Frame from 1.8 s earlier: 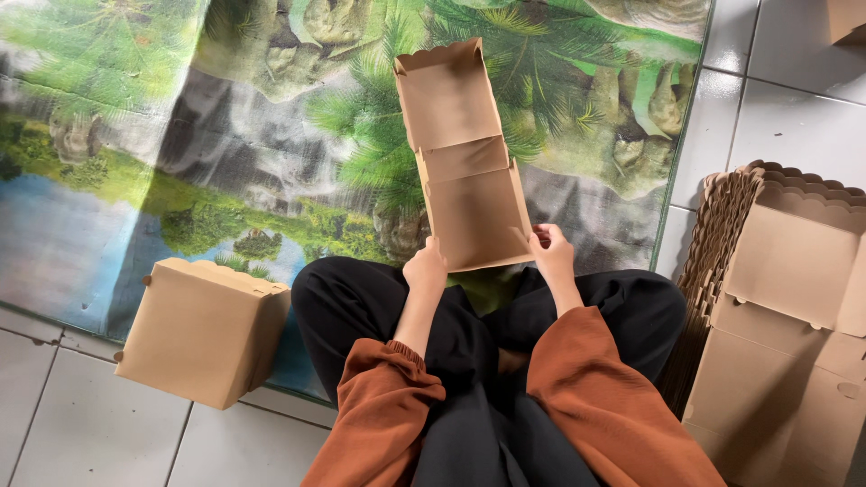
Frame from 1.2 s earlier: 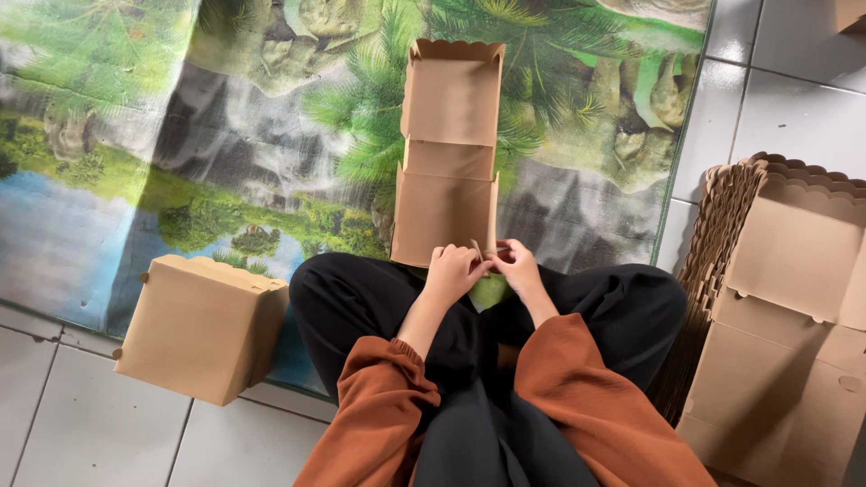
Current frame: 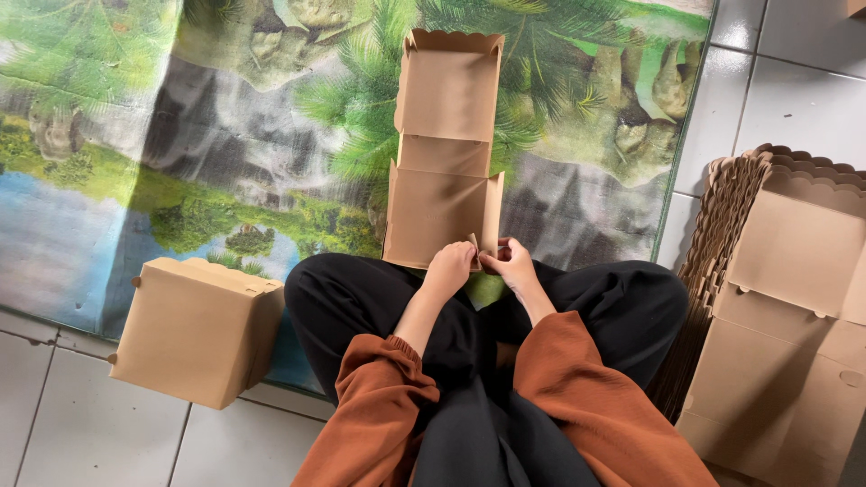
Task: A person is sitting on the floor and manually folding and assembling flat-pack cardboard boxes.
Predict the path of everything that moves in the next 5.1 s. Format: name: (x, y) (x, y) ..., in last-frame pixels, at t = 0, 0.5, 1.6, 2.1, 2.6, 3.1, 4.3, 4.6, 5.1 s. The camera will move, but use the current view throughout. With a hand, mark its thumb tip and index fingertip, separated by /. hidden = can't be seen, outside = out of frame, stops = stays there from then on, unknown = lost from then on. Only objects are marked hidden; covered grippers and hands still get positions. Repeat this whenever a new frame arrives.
brown cardboard box with scalloped lid: (445, 154) (445, 154) (440, 154) (439, 157) (442, 160) (444, 161) (467, 165) stops
left hand: (473, 250)/(471, 254) (478, 255)/(473, 253) (470, 256)/(472, 251) (470, 246)/(474, 240) (470, 249)/(474, 244) (470, 250)/(474, 245) (431, 210)/(434, 205) (419, 208)/(410, 207) (417, 191)/(415, 196)
right hand: (479, 256)/(492, 243) (478, 257)/(487, 247) (472, 252)/(485, 265) (485, 258)/(493, 273) (483, 263)/(491, 277) (485, 262)/(491, 276) (524, 258)/(537, 256) (499, 203)/(501, 206) (424, 151)/(430, 150)

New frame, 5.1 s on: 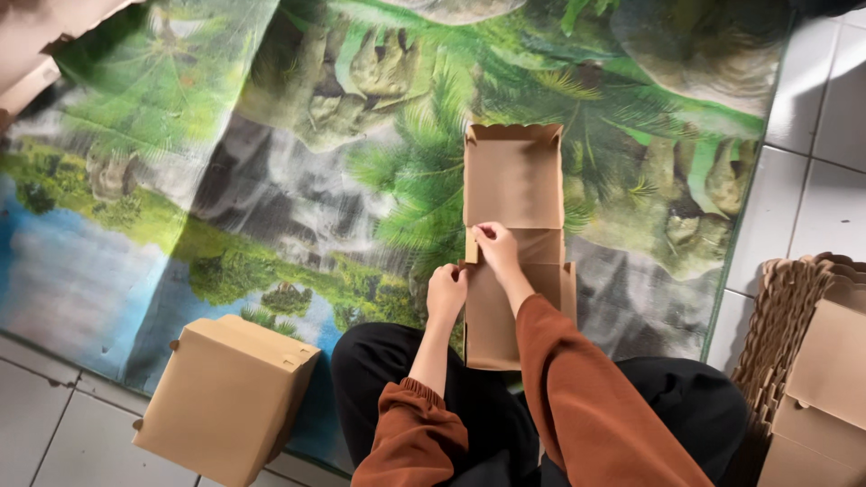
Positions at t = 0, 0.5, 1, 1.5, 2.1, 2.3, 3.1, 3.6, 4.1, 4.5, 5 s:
right hand: (473, 228)/(478, 227) (482, 264)/(481, 258) (480, 273)/(480, 269) (480, 275)/(480, 272) (478, 268)/(478, 272) (473, 269)/(477, 266) (474, 264)/(477, 266) (475, 262)/(477, 267) (470, 264)/(470, 267) (470, 274)/(470, 271) (500, 290)/(494, 287)

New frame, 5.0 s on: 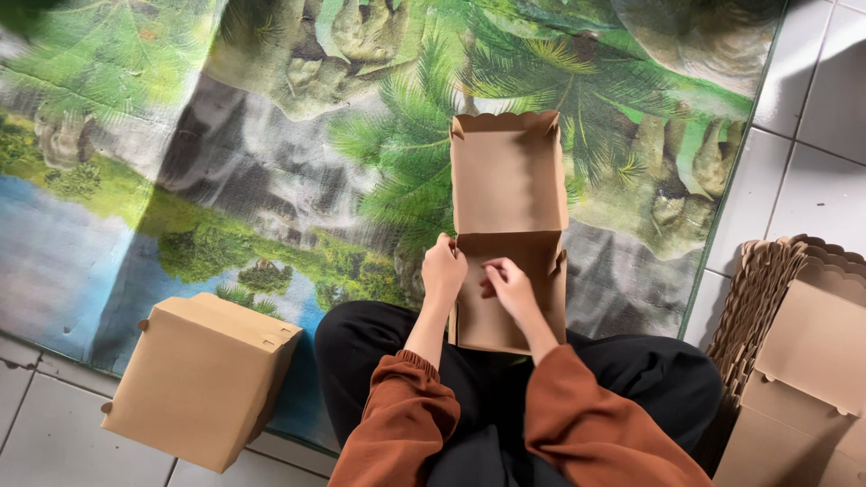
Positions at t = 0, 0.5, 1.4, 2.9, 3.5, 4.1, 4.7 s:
brown cardboard box with scalloped lid: (507, 233) (508, 234) (518, 233) (511, 237) (524, 238) (545, 230) (548, 229)
left hand: (456, 251)/(453, 249) (456, 248)/(453, 242) (566, 256)/(562, 249) (550, 256)/(544, 258) (543, 263)/(537, 263) (483, 294)/(474, 276) (483, 288)/(479, 266)
right hand: (488, 268)/(483, 266) (616, 282)/(604, 278) (571, 268)/(568, 272) (570, 263)/(568, 273) (571, 269)/(573, 275) (591, 266)/(591, 258) (596, 265)/(592, 256)

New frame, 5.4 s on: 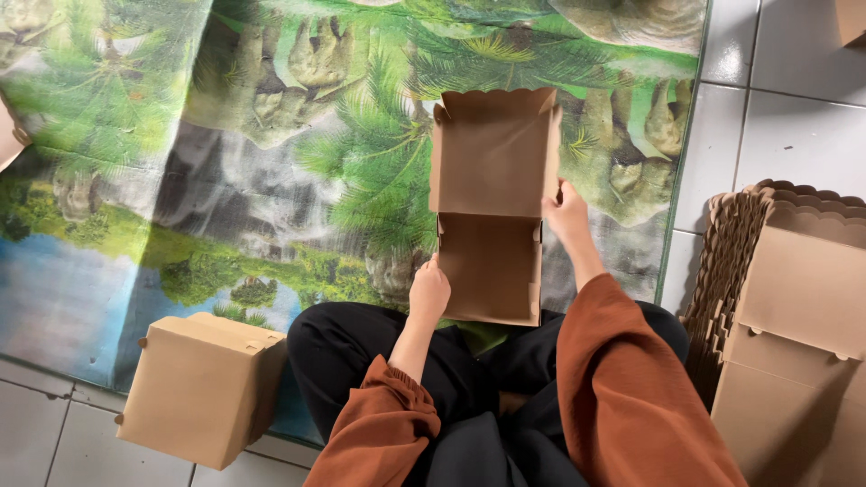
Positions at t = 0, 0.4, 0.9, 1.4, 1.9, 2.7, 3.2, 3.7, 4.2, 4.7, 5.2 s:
brown cardboard box with scalloped lid: (492, 211) (487, 260) (495, 275) (492, 288) (471, 282) (481, 305) (480, 307) (479, 304) (476, 293) stops
left hand: (438, 274)/(437, 255) (440, 274)/(439, 254) (433, 285)/(404, 259) (425, 309)/(431, 287) (416, 304)/(415, 308) (447, 327)/(447, 329) (460, 336)/(456, 338) (462, 337)/(455, 346) (452, 335)/(436, 346) (460, 332)/(461, 336) (454, 337)/(462, 330)
right hand: (545, 197)/(555, 180) (540, 224)/(541, 216) (567, 263)/(551, 240) (565, 288)/(564, 270) (523, 316)/(525, 280) (475, 335)/(490, 327) (484, 332)/(483, 333) (476, 334)/(477, 337) (468, 329)/(473, 330) stops

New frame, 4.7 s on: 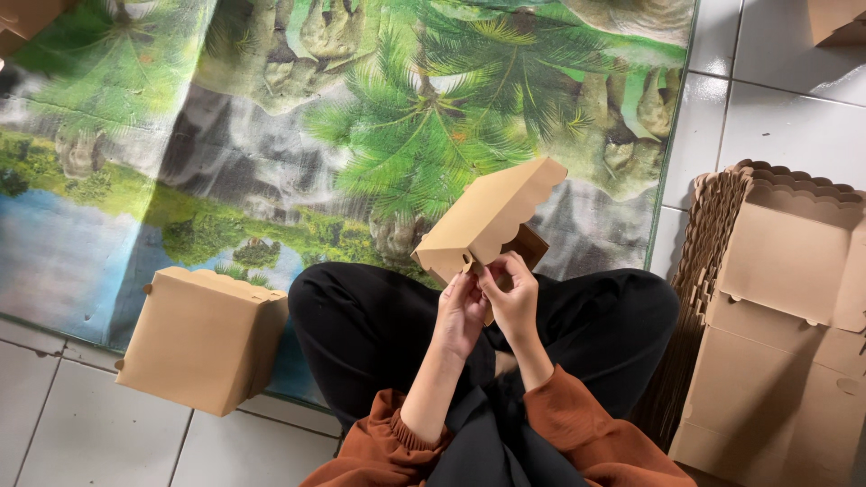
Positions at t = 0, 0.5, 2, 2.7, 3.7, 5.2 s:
brown cardboard box with scalloped lid: (489, 227) (489, 227) (489, 222) (458, 213) (448, 218) (451, 221)
left hand: (471, 267)/(472, 272) (468, 267)/(475, 261) (476, 260)/(480, 267) (422, 235)/(422, 223) (474, 242)/(470, 245) (487, 249)/(483, 254)
right hand: (481, 266)/(483, 271) (481, 266)/(483, 271) (563, 206)/(569, 181) (505, 239)/(516, 222) (494, 230)/(493, 227) (497, 246)/(495, 246)

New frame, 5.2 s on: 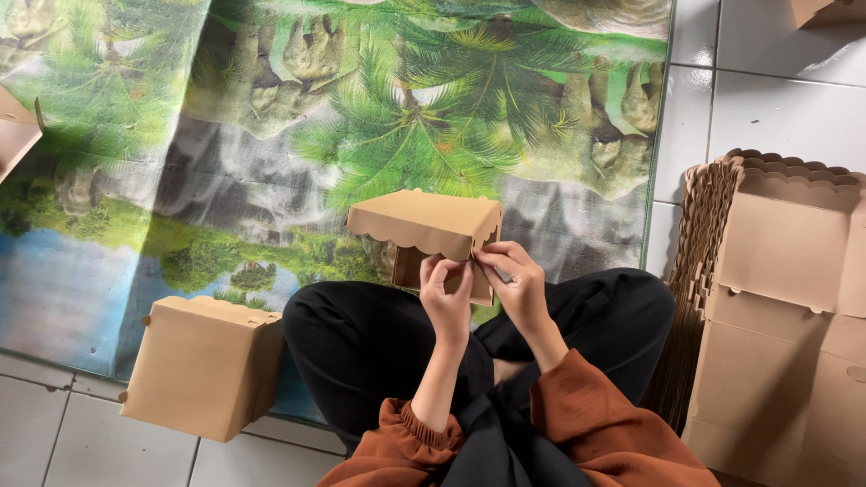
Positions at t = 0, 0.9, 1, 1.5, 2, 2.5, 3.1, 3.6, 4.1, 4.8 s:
brown cardboard box with scalloped lid: (430, 237) (430, 238) (433, 238) (441, 243) (446, 238) (452, 239) (457, 228) (451, 223) (451, 221) (462, 208)
left hand: (469, 262)/(465, 267) (470, 260)/(465, 271) (482, 266)/(474, 277) (488, 296)/(480, 299) (403, 255)/(407, 262) (419, 264)/(391, 251) (418, 254)/(394, 240) (429, 266)/(398, 246) (441, 281)/(401, 227) (428, 200)/(403, 179)
right hand: (477, 258)/(475, 259) (487, 280)/(483, 256) (501, 275)/(520, 245) (480, 288)/(513, 254) (483, 280)/(504, 251) (487, 281)/(495, 244) (483, 287)/(489, 256) (496, 273)/(492, 247) (488, 276)/(493, 234) (512, 193)/(526, 173)

